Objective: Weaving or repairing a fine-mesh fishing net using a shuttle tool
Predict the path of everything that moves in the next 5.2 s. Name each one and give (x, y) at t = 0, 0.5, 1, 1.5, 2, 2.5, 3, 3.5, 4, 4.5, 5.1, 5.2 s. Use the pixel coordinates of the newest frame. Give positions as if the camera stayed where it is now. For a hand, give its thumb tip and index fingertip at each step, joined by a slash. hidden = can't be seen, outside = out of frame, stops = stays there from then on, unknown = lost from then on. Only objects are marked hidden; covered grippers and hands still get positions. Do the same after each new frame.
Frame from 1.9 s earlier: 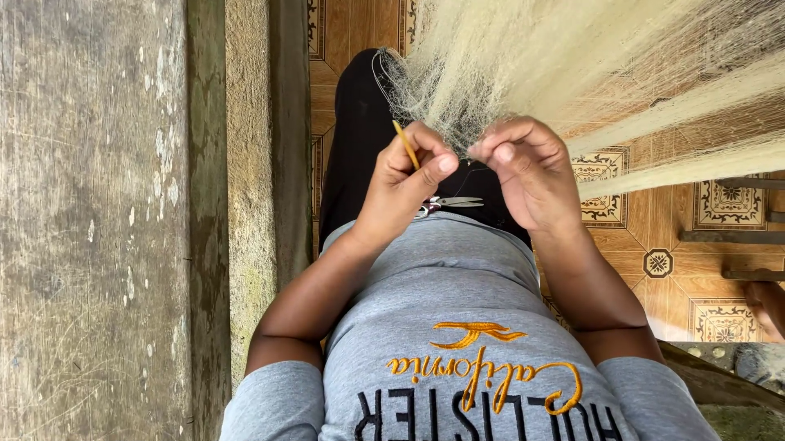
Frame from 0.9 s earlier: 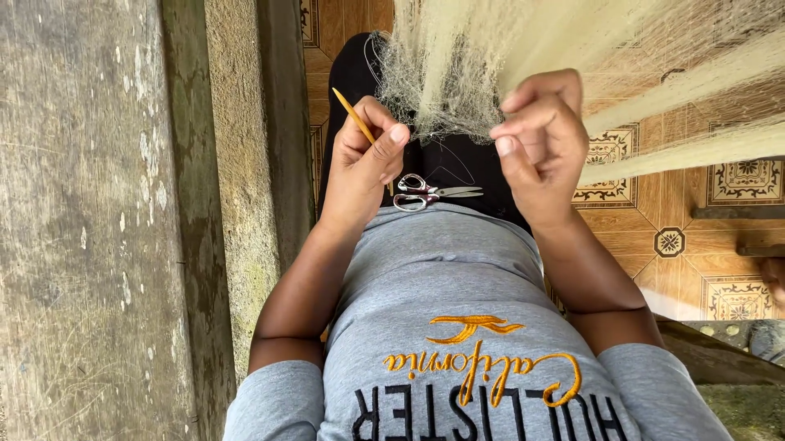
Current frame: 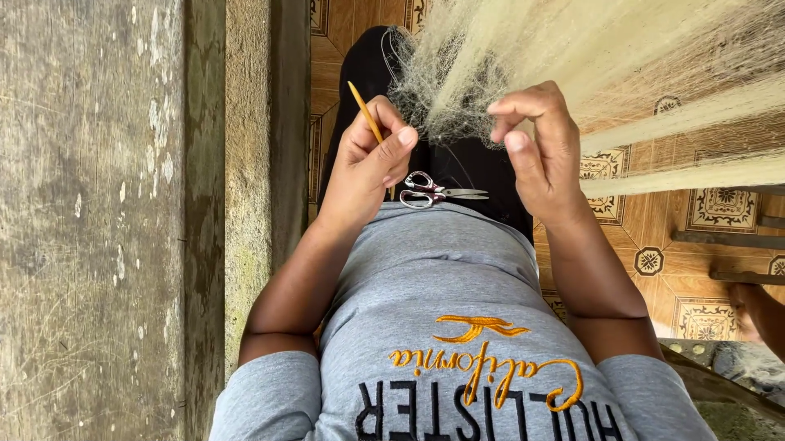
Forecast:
orange netting shuttle: (373, 127) (389, 126) (397, 125) (378, 115) (392, 123) (402, 124) (406, 121) (408, 125) (417, 128) (438, 123) (428, 127) (424, 130)
pale fine-mesh fishing net: (527, 51) (527, 53) (537, 49) (537, 51) (545, 50) stops
left hand: (412, 129)/(402, 136) (426, 131)/(418, 136) (436, 132)/(427, 138) (417, 115)/(406, 123) (431, 125)/(418, 130) (440, 124)/(428, 130) (444, 117)/(435, 123) (449, 119)/(442, 126) (452, 123)/(445, 133) (458, 133)/(455, 139) (449, 138)/(444, 145) (446, 139)/(442, 146)
right hand: (515, 134)/(498, 117) (519, 124)/(486, 128) (496, 132)/(474, 112) (507, 137)/(493, 137) (507, 128)/(487, 86) (475, 158)/(475, 136) (489, 158)/(476, 147) (511, 159)/(496, 161) (493, 164)/(487, 151) (474, 158)/(479, 149) (481, 168)/(484, 157) (478, 172)/(482, 161)

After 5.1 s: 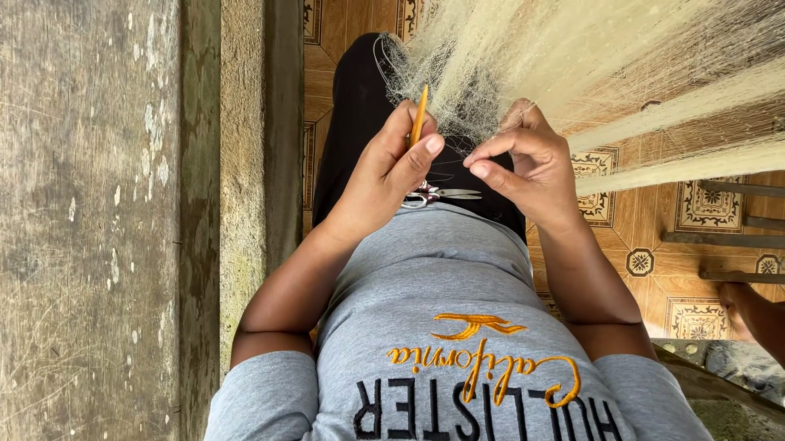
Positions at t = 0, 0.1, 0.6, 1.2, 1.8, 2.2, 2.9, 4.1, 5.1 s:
orange netting shuttle: (417, 127) (413, 130) (401, 132) (397, 136) (428, 168) (424, 153) (439, 141) (442, 154) (453, 161)
pale fine-mesh fishing net: (527, 54) (529, 55) (537, 60) (554, 66) (550, 56) (542, 49) (555, 55) (554, 56) (562, 54)
left hand: (437, 137)/(433, 145) (435, 139)/(431, 146) (432, 131)/(431, 136) (435, 135)/(434, 121) (466, 175)/(467, 167) (465, 156)/(465, 151) (475, 145)/(476, 138) (430, 155)/(450, 144) (455, 160)/(463, 158)
right hand: (470, 167)/(473, 156) (467, 171)/(471, 160) (467, 160)/(472, 149) (469, 152)/(474, 137) (474, 156)/(478, 134) (491, 163)/(491, 140) (502, 162)/(503, 144) (488, 159)/(498, 151) (474, 179)/(488, 171)

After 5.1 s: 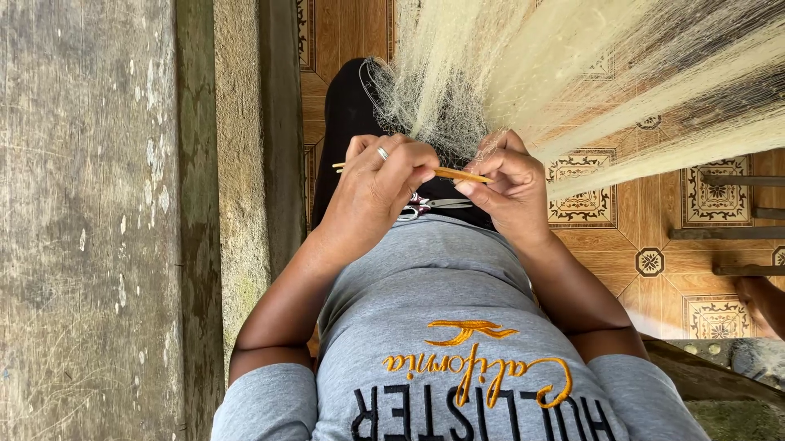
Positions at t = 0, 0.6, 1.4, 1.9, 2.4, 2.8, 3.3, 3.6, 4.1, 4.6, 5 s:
orange netting shuttle: (429, 170) (441, 164) (508, 303) (453, 216) (455, 217) (448, 205) (382, 172) (309, 169) (397, 231) (357, 295) (380, 277)
pale fine-mesh fishing net: (527, 65) (523, 59) (505, 60) (512, 63) (508, 57) (506, 58) (510, 55) (511, 59) (514, 70) (516, 66) (518, 64)
left hand: (431, 169)/(438, 167) (470, 179)/(479, 179) (513, 308)/(540, 315) (450, 217)/(446, 204) (455, 211)/(456, 191) (446, 199)/(446, 176) (364, 172)/(381, 163) (282, 171)/(303, 162) (428, 245)/(404, 232) (405, 325)/(359, 304) (415, 283)/(389, 288)
right hand: (457, 187)/(470, 178) (449, 182)/(467, 182) (463, 172)/(466, 165) (467, 166)/(471, 160) (464, 167)/(468, 160) (465, 169)/(467, 163) (471, 168)/(475, 162) (475, 170)/(479, 162) (467, 181)/(472, 170) (470, 175)/(472, 168) (473, 170)/(473, 164)

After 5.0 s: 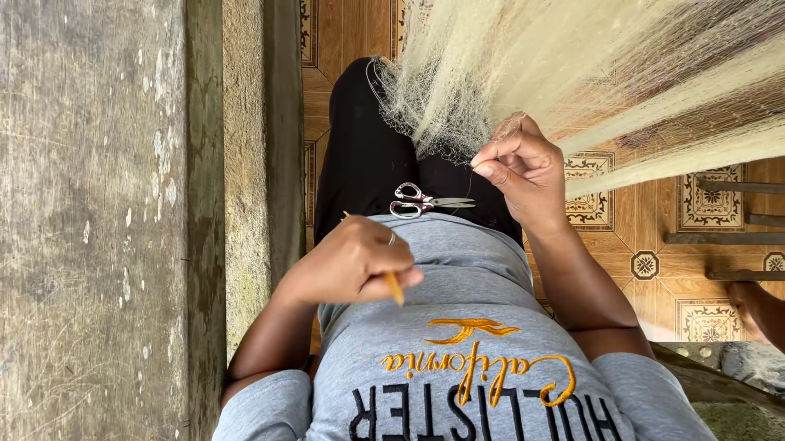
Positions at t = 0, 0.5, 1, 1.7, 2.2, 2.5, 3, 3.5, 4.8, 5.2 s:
orange netting shuttle: (385, 274) (377, 231) (372, 228) (348, 201) (305, 156) (342, 181) (350, 151) (420, 162) (437, 178) (480, 194)
pale fine-mesh fishing net: (527, 64) (525, 63) (526, 60) (518, 66) (511, 76) (514, 70) (518, 63) (517, 67) (531, 65) (527, 64)
left hand: (420, 280)/(394, 285) (402, 236)/(382, 243) (400, 214)/(378, 234) (380, 172)/(390, 211) (329, 124)/(349, 163) (368, 160)/(391, 188) (361, 175)/(362, 151) (428, 162)/(432, 153) (462, 193)/(474, 179) (499, 214)/(499, 225)
right hand: (479, 168)/(480, 162) (478, 168)/(481, 160) (515, 122)/(517, 121) (483, 143)/(482, 146) (469, 162)/(468, 157) (482, 153)/(484, 150) (486, 155)/(491, 151) (475, 164)/(484, 158) (460, 192)/(480, 185) (464, 186)/(475, 184)

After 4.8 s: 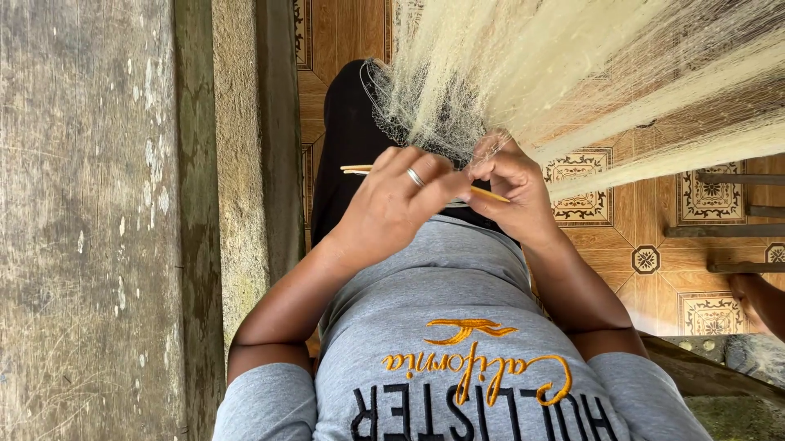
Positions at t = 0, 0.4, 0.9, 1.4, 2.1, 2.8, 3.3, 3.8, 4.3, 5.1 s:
orange netting shuttle: (429, 181) (473, 196) (492, 313) (439, 219) (432, 224) (436, 223) (428, 197) (431, 196) (433, 200) (444, 206)
pale fine-mesh fishing net: (522, 65) (518, 64) (510, 62) (506, 70) (503, 75) (508, 70) (512, 67) (517, 67) (518, 66) (521, 59)
left hand: (454, 196)/(467, 181) (493, 215)/(493, 227) (494, 327)/(520, 336) (435, 224)/(451, 213) (451, 225)/(450, 216) (438, 229)/(463, 201) (420, 201)/(431, 187) (421, 200)/(434, 188) (424, 201)/(442, 190) (469, 215)/(480, 204)
right hand: (455, 194)/(475, 186) (458, 187)/(470, 185) (467, 184)/(470, 175) (468, 197)/(476, 185) (459, 194)/(466, 187) (470, 189)/(473, 178) (474, 190)/(475, 182) (473, 196)/(475, 186) (471, 196)/(473, 185) (463, 189)/(465, 181)

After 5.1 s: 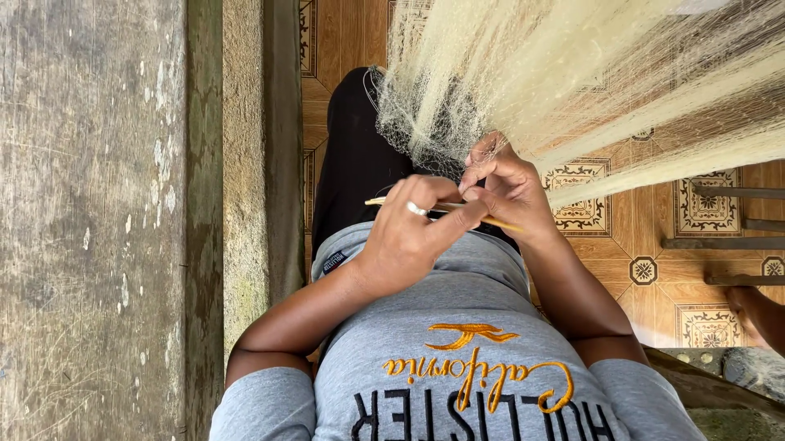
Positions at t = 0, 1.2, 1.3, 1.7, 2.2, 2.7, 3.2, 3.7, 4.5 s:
orange netting shuttle: (446, 208) (414, 221) (405, 213) (392, 199) (389, 193) (403, 189) (409, 151) (388, 153) (369, 156)
left hand: (471, 218)/(482, 208) (433, 227)/(421, 236) (422, 218)/(406, 233) (408, 200)/(392, 226) (406, 196)/(392, 223) (442, 198)/(422, 171) (448, 156)/(444, 156) (417, 152)/(419, 151) (424, 159)/(417, 161)
right hand: (464, 193)/(467, 186) (472, 178)/(476, 173) (473, 176)/(477, 171) (476, 171)/(479, 166) (488, 163)/(493, 162) (473, 174)/(480, 171) (470, 183)/(476, 178) (481, 176)/(483, 170) (478, 153)/(477, 144)

